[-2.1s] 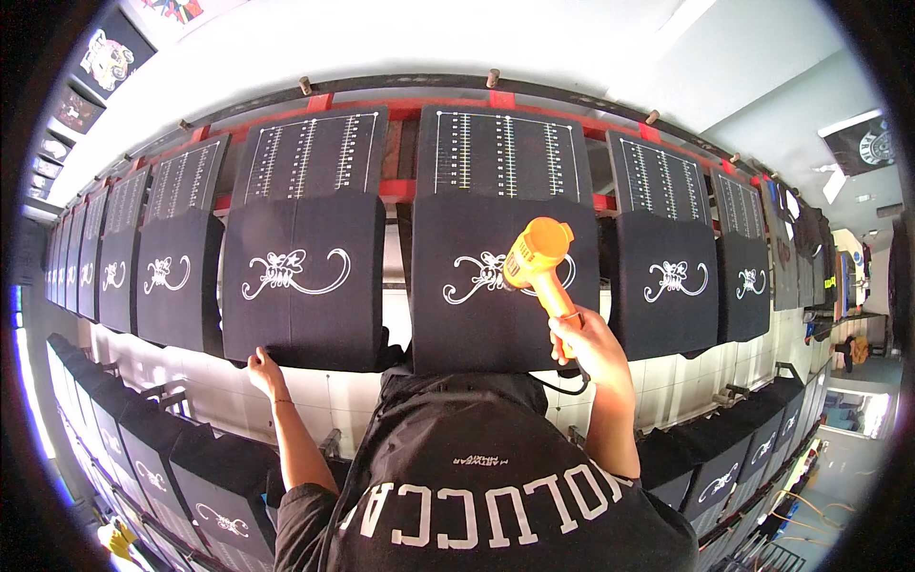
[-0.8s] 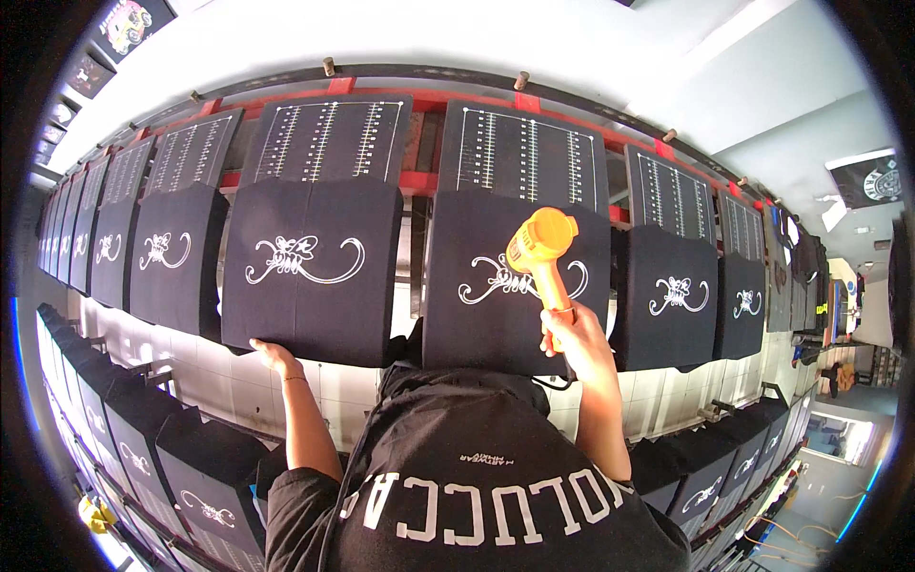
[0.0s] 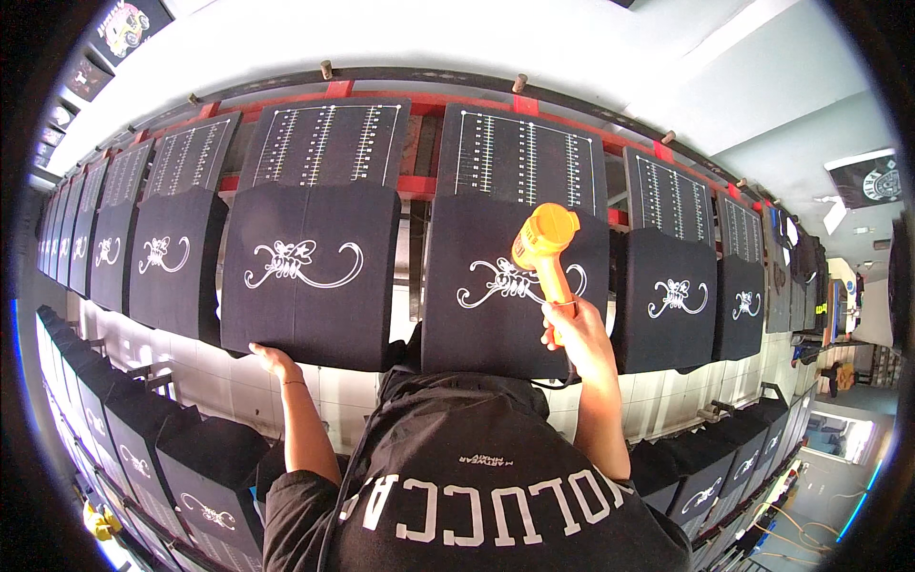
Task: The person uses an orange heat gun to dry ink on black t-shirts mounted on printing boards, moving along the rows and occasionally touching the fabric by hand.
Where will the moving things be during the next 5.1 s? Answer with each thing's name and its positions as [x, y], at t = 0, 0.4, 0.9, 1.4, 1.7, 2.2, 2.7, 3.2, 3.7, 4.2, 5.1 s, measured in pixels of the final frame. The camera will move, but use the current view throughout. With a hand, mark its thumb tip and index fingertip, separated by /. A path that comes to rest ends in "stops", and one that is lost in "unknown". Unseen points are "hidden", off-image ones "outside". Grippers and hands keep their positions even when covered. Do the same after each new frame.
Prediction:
orange heat gun: [545, 249] [561, 256] [573, 268] [578, 248] [573, 255] [537, 258] [502, 249] [500, 250] [547, 266] [560, 283] [518, 272]
left hand: [248, 342]/[259, 341] [250, 342]/[261, 342] [248, 343]/[261, 341] [248, 337]/[257, 349] [247, 336]/[234, 346] [257, 332]/[245, 357] stops
right hand: [546, 305]/[546, 308] [562, 309]/[561, 315] [575, 319]/[574, 325] [580, 298]/[577, 305] [582, 305]/[578, 314] [550, 311]/[547, 319] [510, 306]/[511, 309] [516, 307]/[515, 310] [558, 320]/[555, 322] [562, 340]/[561, 343] [528, 333]/[528, 335]

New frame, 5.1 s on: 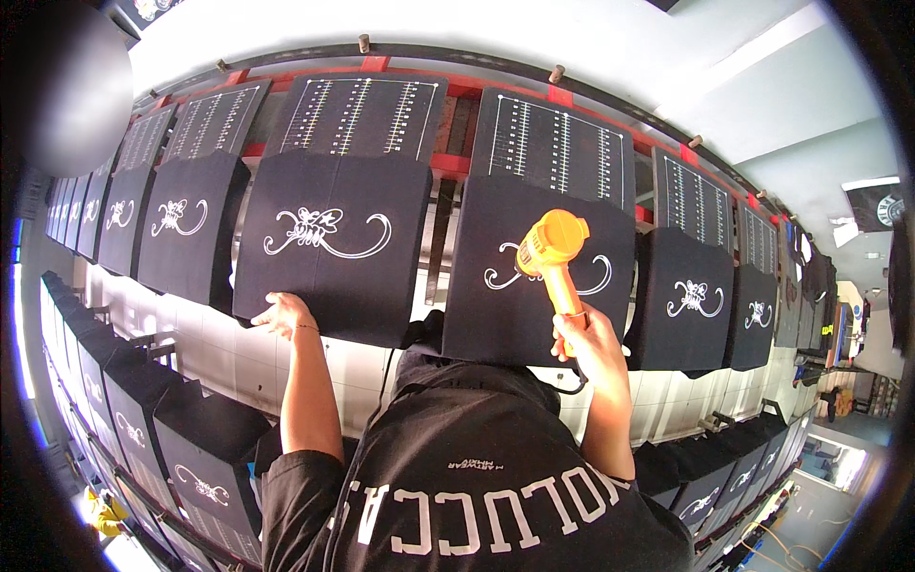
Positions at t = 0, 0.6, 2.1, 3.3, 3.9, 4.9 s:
orange heat gun: [552, 255] [531, 276] [489, 243] [361, 186] [377, 200] [354, 237]
left hand: [268, 298]/[254, 324] [270, 297]/[255, 324] outside [138, 263]/[145, 269] [47, 286]/[56, 263] [202, 274]/[212, 278]
right hand: [559, 316]/[557, 319] [546, 337]/[544, 335] [494, 310]/[496, 309] [344, 242]/[356, 254] [363, 252]/[368, 266] [341, 298]/[352, 307]

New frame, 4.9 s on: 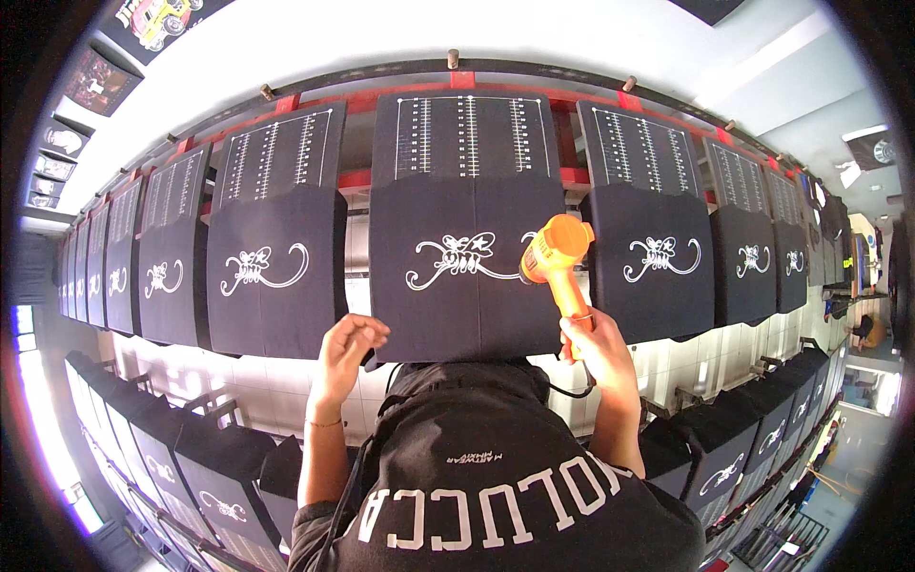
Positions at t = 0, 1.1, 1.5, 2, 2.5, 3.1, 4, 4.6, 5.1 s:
orange heat gun: [558, 260] [490, 245] [475, 246] [472, 229] [498, 229] [498, 222] [471, 222] [454, 217] [487, 230]
left hand: [366, 330]/[377, 332] [254, 322]/[241, 334] [252, 321]/[240, 334] [253, 320]/[241, 334] [254, 319]/[242, 334] [254, 321]/[242, 334] [249, 329]/[231, 340] [220, 331]/[216, 340] [220, 330]/[217, 340]
right hand: [565, 318]/[564, 324] [505, 304]/[508, 308] [497, 301]/[502, 305] [486, 288]/[493, 292] [509, 286]/[512, 290] [507, 278]/[511, 285] [476, 278]/[480, 287] [458, 272]/[463, 278] [488, 284]/[494, 292]

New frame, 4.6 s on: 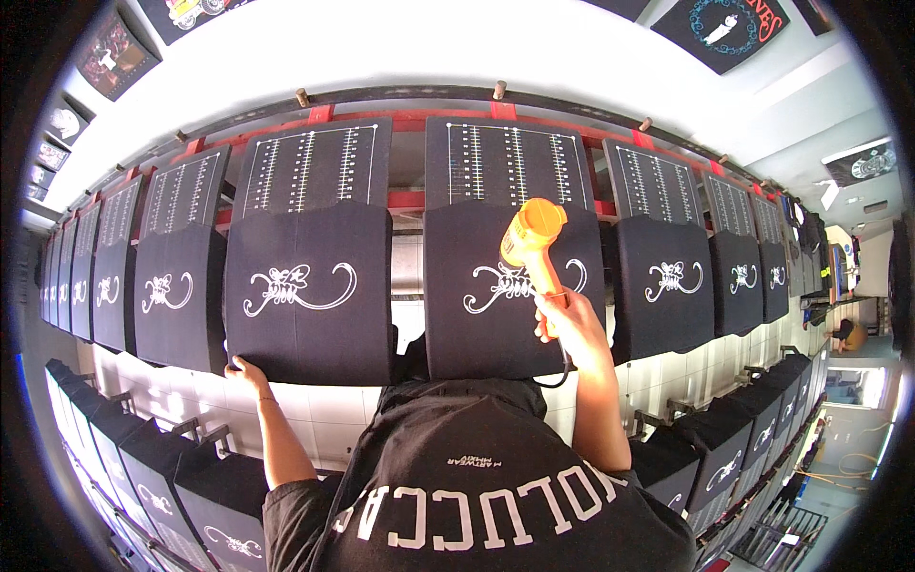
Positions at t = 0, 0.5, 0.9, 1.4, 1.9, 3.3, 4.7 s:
orange heat gun: [533, 245] [560, 257] [544, 261] [508, 249] [497, 252] [542, 271] [529, 273]
right hand: [540, 295]/[537, 301] [563, 305]/[563, 312] [554, 311]/[551, 318] [522, 302]/[522, 309] [512, 307]/[513, 310] [548, 323]/[547, 328] [538, 329]/[538, 332]

